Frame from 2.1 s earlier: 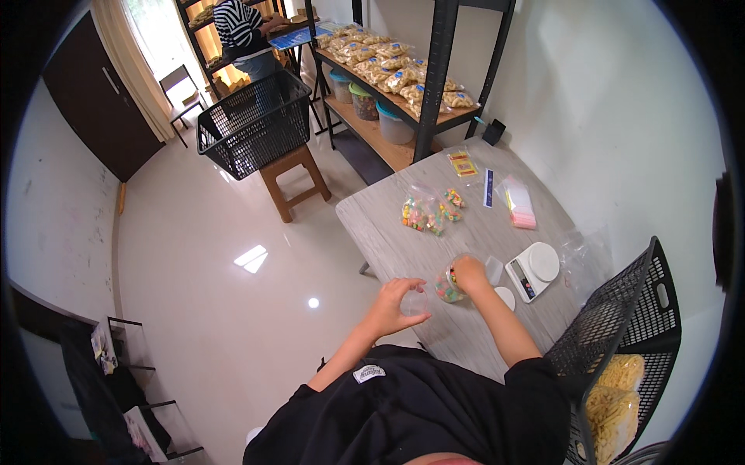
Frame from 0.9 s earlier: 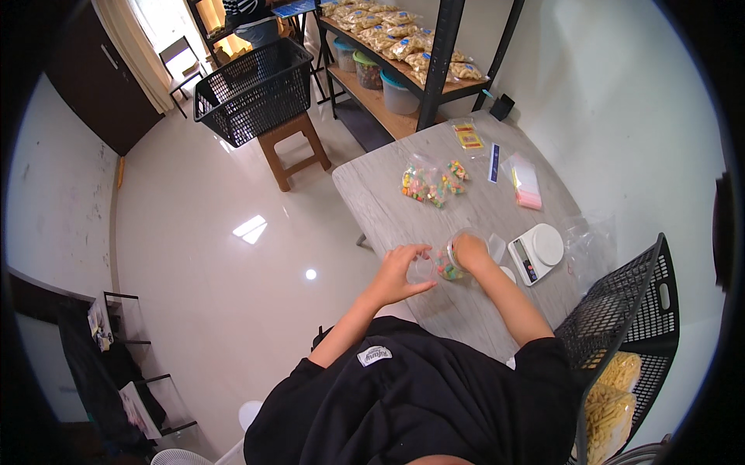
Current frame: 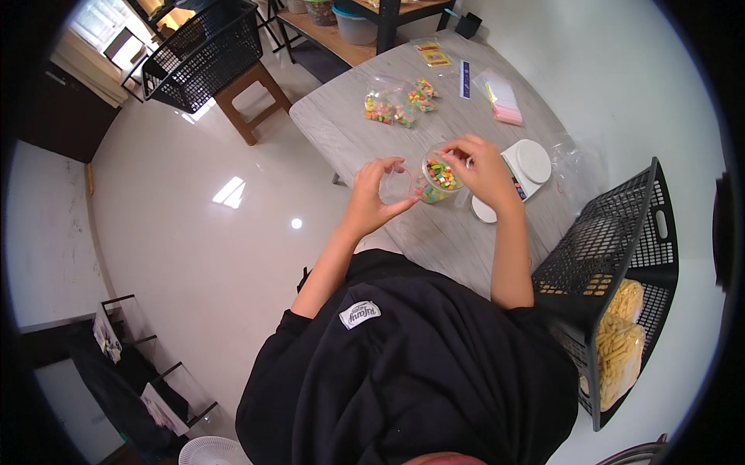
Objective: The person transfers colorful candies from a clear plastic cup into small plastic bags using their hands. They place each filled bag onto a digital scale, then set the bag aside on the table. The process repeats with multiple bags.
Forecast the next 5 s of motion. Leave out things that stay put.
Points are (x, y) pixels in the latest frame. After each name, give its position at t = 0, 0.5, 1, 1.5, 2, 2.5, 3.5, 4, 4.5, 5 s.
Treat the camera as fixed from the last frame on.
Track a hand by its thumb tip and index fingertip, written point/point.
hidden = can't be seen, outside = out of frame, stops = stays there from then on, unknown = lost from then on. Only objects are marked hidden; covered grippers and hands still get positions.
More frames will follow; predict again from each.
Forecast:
right hand: (444, 159)/(444, 155) (446, 169)/(443, 160) (439, 177)/(433, 169) (434, 173)/(437, 171) (431, 176)/(434, 174) (430, 181)/(428, 178) (427, 189)/(422, 185) (438, 175)/(440, 167) (437, 178)/(431, 171) (437, 183)/(435, 176)

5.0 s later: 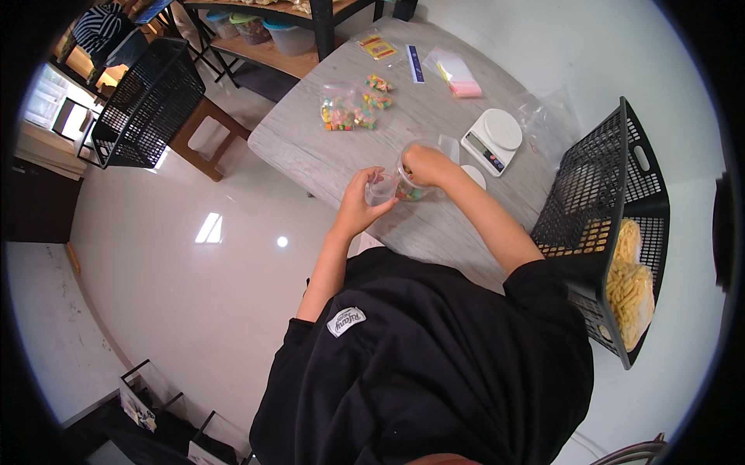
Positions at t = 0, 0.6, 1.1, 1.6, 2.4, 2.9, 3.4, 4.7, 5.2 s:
small clear plastic cup: (380, 189) (371, 199) (379, 220) (392, 214) (389, 212) (392, 208) (384, 215) (396, 213) (395, 212)
left hand: (394, 200)/(380, 169) (388, 207)/(370, 175) (396, 225)/(376, 194) (408, 221)/(387, 190) (406, 218)/(384, 189) (409, 215)/(388, 185) (399, 220)/(378, 191) (412, 220)/(391, 189) (411, 219)/(390, 190)
right hand: (413, 176)/(409, 169) (407, 172)/(404, 168) (405, 173)/(404, 168) (406, 172)/(402, 172) (406, 172)/(400, 168) (411, 173)/(405, 168) (409, 174)/(401, 173) (418, 193)/(419, 182) (409, 157)/(412, 153)

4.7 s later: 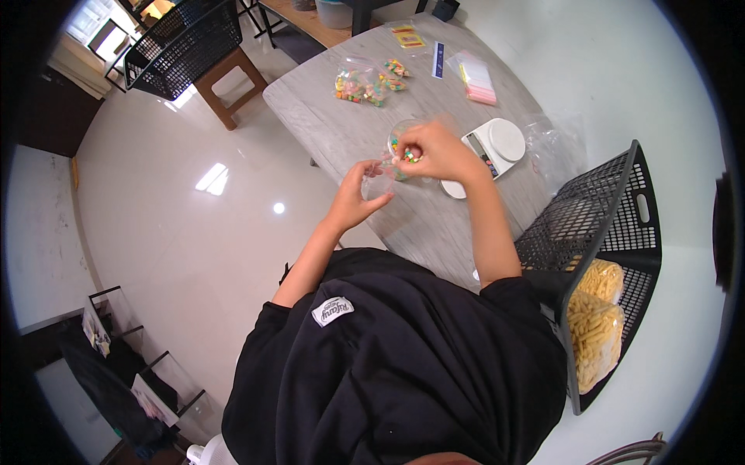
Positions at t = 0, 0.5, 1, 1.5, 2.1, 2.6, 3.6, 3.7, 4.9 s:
right hand: (399, 167)/(403, 158) (407, 141)/(411, 138) (400, 145)/(405, 144) (403, 145)/(405, 144) (404, 147)/(406, 143) (405, 174)/(405, 168) (405, 156)/(408, 148) (404, 156)/(408, 148) (419, 160)/(415, 153)

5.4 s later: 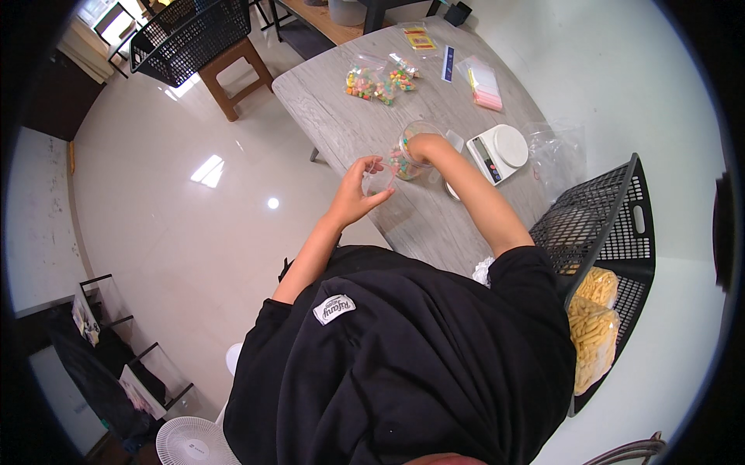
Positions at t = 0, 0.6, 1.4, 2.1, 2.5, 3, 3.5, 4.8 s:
right hand: (414, 165)/(408, 158) (415, 169)/(413, 164) (415, 166)/(414, 162) (414, 155)/(416, 154) (407, 156)/(411, 150) (414, 152)/(418, 145) (426, 146)/(428, 143) (405, 174)/(392, 155)

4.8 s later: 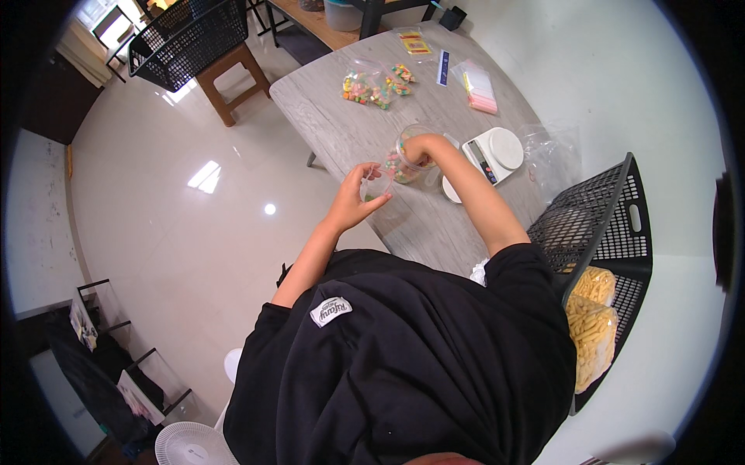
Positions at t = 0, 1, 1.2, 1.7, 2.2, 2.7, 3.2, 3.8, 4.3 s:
right hand: (401, 178)/(388, 159) (401, 177)/(404, 166) (410, 160)/(421, 154) (409, 154)/(413, 151) (391, 177)/(390, 162) (391, 178)/(391, 160) (396, 175)/(402, 158) (411, 162)/(417, 156) (410, 160)/(403, 159)

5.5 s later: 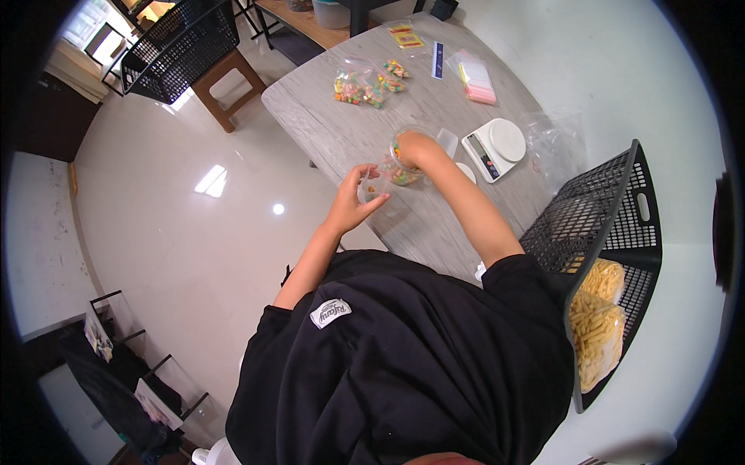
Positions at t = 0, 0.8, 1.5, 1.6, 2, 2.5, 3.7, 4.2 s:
clear plastic jar of colorful candies: (407, 157) (409, 157) (418, 136) (407, 143) (406, 153) stops
right hand: (404, 157)/(404, 152) (428, 159)/(417, 148) (437, 155)/(437, 127) (427, 160)/(425, 134) (424, 156)/(416, 146) (411, 159)/(414, 149) (419, 166)/(411, 163) (401, 179)/(418, 167)

